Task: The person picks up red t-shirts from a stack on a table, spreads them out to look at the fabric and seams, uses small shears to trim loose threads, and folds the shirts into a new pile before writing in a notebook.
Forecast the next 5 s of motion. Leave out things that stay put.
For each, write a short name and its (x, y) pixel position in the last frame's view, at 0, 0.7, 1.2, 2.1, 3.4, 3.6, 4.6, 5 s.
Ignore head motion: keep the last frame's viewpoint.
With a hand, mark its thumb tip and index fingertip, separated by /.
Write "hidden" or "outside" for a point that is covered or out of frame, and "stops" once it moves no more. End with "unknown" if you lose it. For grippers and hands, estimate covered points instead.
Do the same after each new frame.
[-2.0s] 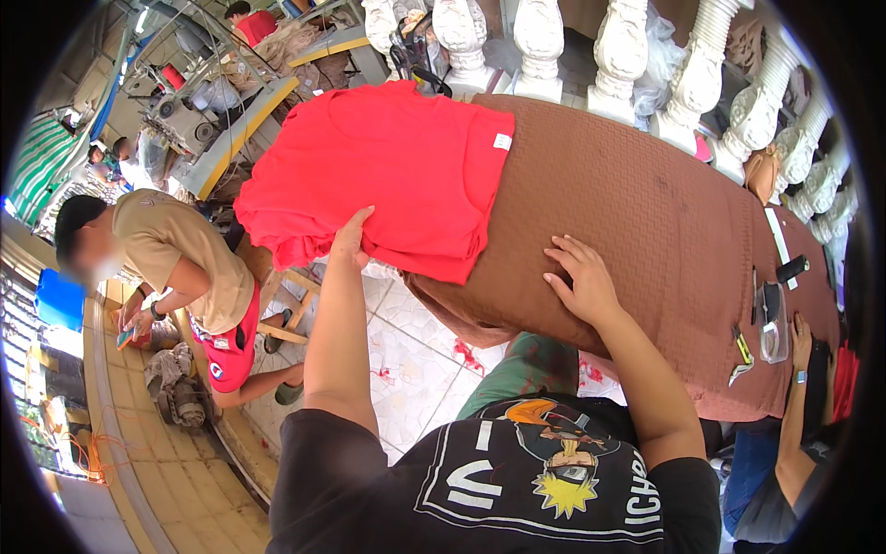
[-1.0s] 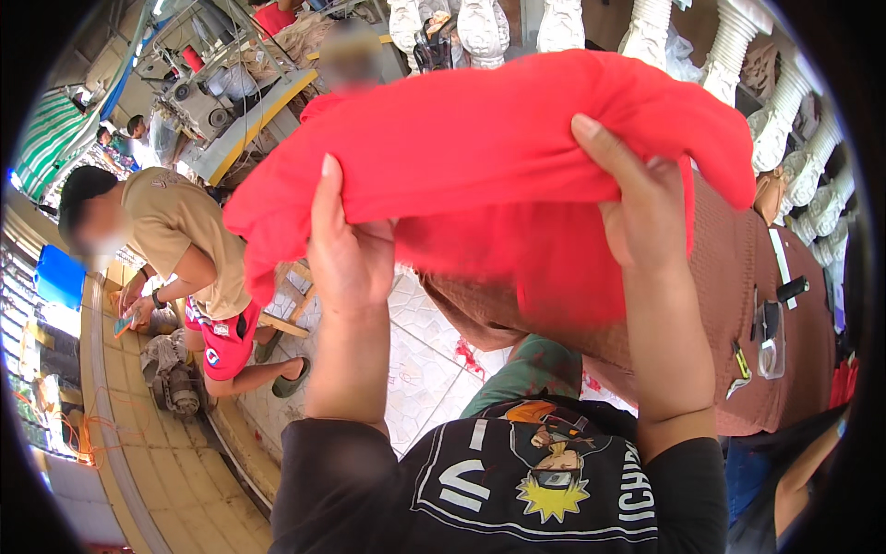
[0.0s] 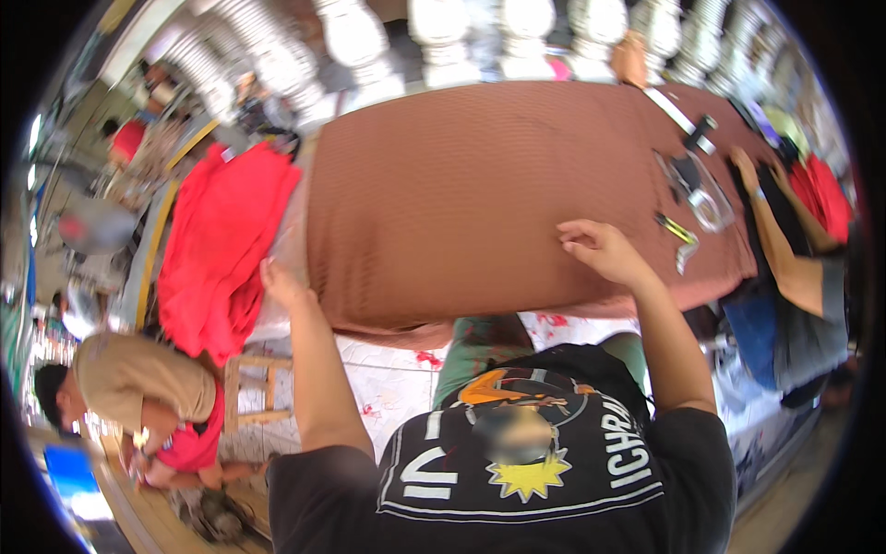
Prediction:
yellow thread shears: (676, 227) (668, 226) (681, 196) (683, 211) stops
white notebook with maroon spine: hidden hidden hidden hidden (345, 112) (348, 114) (513, 150) (533, 185)
left hand: (270, 258)/(265, 256) (492, 253)/(482, 232) (492, 252)/(484, 232) (506, 254)/(498, 235) (339, 130)/(328, 141) (340, 136)/(334, 142) (463, 190)/(460, 189) (524, 175)/(519, 170)
right hand: (570, 247)/(562, 230) (674, 242)/(677, 230) (687, 204)/(688, 204) (581, 231)/(586, 209) (547, 198)/(548, 174) (548, 201)/(550, 176) (492, 172)/(498, 162) (542, 240)/(543, 203)

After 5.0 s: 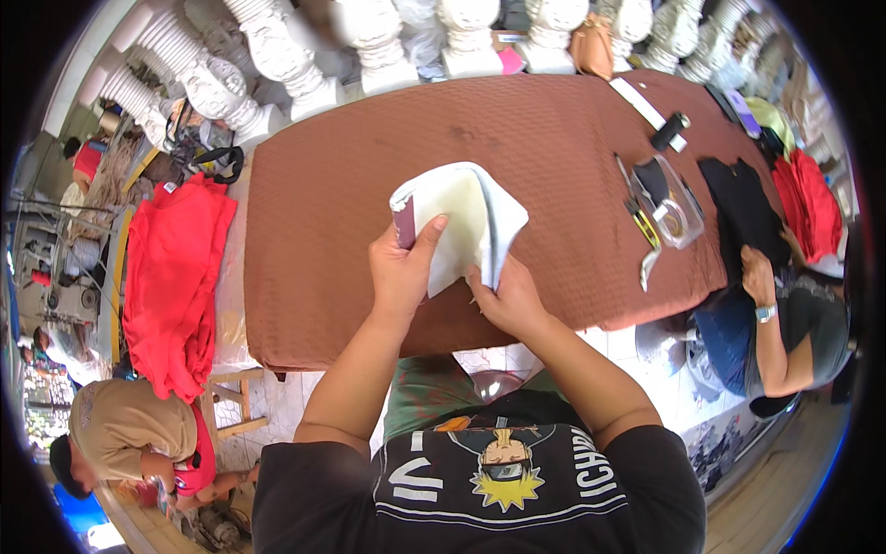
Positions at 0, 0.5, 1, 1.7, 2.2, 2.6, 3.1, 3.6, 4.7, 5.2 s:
white notebook with maroon spine: (457, 222) (473, 228) (473, 240) (509, 220) (526, 229) (490, 224) (477, 241) (479, 256) (480, 241) (480, 241)
left hand: (441, 219)/(438, 210) (492, 259)/(486, 257) (436, 221)/(445, 224) (448, 247)/(427, 208) (499, 233)/(514, 247) (454, 217)/(487, 229) (430, 271)/(425, 254) (450, 274)/(428, 228) (491, 305)/(488, 268) (491, 305)/(486, 267)
right hand: (470, 279)/(473, 235) (471, 282)/(498, 227) (524, 260)/(514, 247) (512, 271)/(523, 246) (516, 269)/(509, 249) (482, 316)/(506, 244) (504, 291)/(519, 240) (495, 271)/(513, 235) (537, 274)/(590, 244) (557, 254)/(595, 217)

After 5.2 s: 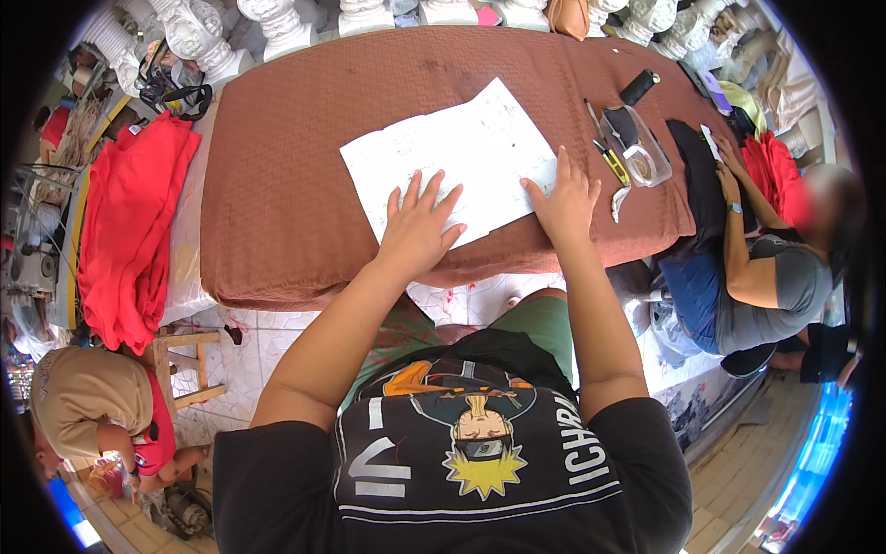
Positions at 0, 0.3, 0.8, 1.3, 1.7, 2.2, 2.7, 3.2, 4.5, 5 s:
white notebook with maroon spine: (450, 163) (448, 162) (452, 161) (438, 168) (423, 168) (467, 174) (462, 169) (472, 166) (455, 169) (455, 169)
clear pen with black cap: (595, 123) (595, 123) (595, 123) (595, 123) (595, 123) (595, 123) (595, 123) (593, 116) (477, 148) (442, 149)
right hand: (527, 182)/(566, 148) (528, 182)/(556, 140) (546, 181)/(554, 161) (509, 187)/(518, 176) (494, 197)/(506, 180) (557, 204)/(565, 176) (495, 212)/(471, 180) (564, 133)/(577, 127) (464, 144)/(470, 159) (419, 143)/(430, 177)

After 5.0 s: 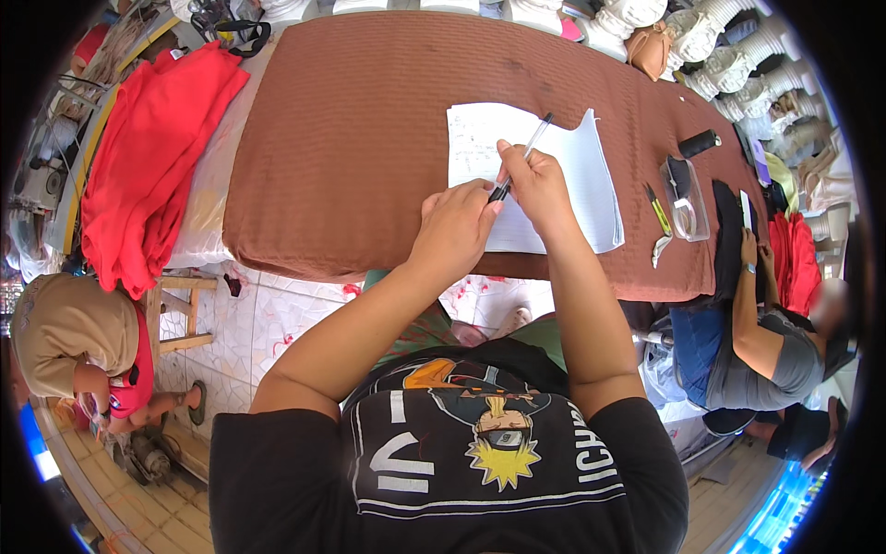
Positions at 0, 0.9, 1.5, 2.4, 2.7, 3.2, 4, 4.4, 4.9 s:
white notebook with maroon spine: (533, 177) (533, 177) (533, 177) (533, 177) (533, 177) (533, 177) (538, 186) (542, 196) (537, 207)
clear pen with black cap: (522, 158) (510, 160) (507, 164) (543, 186) (543, 204) (536, 204) (580, 159) (573, 158) (570, 161)
left hand: (498, 204)/(489, 200) (488, 239)/(474, 230) (486, 241)/(471, 230) (484, 244)/(472, 234) (484, 237)/(471, 227) (476, 235)/(469, 220) (487, 158)/(462, 139) (480, 163)/(447, 118) (519, 152)/(504, 134)
right hand: (501, 146)/(502, 182) (460, 148)/(476, 166) (466, 152)/(484, 179) (529, 156)/(515, 191) (514, 181)/(523, 208) (545, 172)/(532, 189) (562, 169)/(555, 159) (566, 179)/(562, 164) (564, 180)/(551, 171)

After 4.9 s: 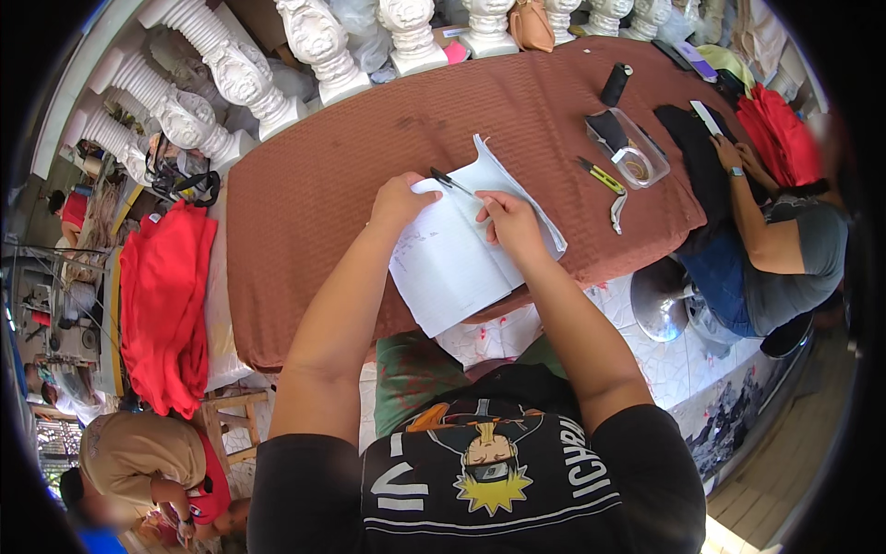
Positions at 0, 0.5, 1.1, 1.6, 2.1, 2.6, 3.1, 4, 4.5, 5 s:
yellow thread shears: (604, 176) (604, 176) (604, 176) (604, 176) (604, 176) (604, 176) (594, 169) (591, 156) stops
white notebook with maroon spine: (471, 238) (474, 245) (457, 240) (456, 233) (420, 226) (438, 211) (407, 227) (371, 215) (236, 169) (237, 137)
left hand: (440, 196)/(426, 186) (432, 191)/(428, 188) (380, 173)/(404, 184) (412, 209)/(414, 206) (397, 188)/(401, 182) (435, 218)/(437, 211) (401, 230)/(399, 229) (368, 223)/(372, 213) (238, 174)/(235, 177) (243, 149)/(241, 152)
right hand: (487, 201)/(476, 198) (463, 207)/(461, 196) (465, 232)/(460, 213) (451, 262)/(441, 254) (481, 229)/(474, 208) (487, 220)/(487, 216) (591, 189)/(597, 179) (485, 208)/(482, 183) (393, 194)/(384, 172) (394, 201)/(384, 179)

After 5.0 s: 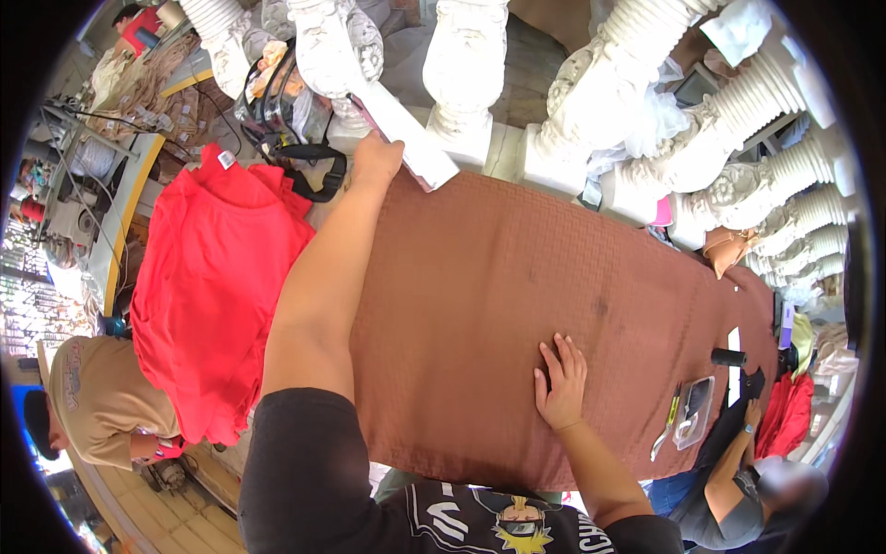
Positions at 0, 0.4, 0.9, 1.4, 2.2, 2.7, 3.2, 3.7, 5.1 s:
white notebook with maroon spine: (404, 136) (410, 117) (412, 115) (417, 137) hidden hidden hidden hidden hidden
left hand: (397, 146)/(388, 140) (397, 131)/(398, 114) (402, 140)/(400, 130) (467, 306)/(475, 292) (615, 519)/(602, 513) (609, 510)/(601, 504) (629, 542)/(625, 537) outside (777, 506)/(786, 492)
right hand: (540, 371)/(546, 346) (538, 374)/(544, 349) (537, 378)/(543, 351) (530, 371)/(538, 346) (614, 478)/(613, 466) (618, 503)/(624, 494) outside outside outside/(708, 553)

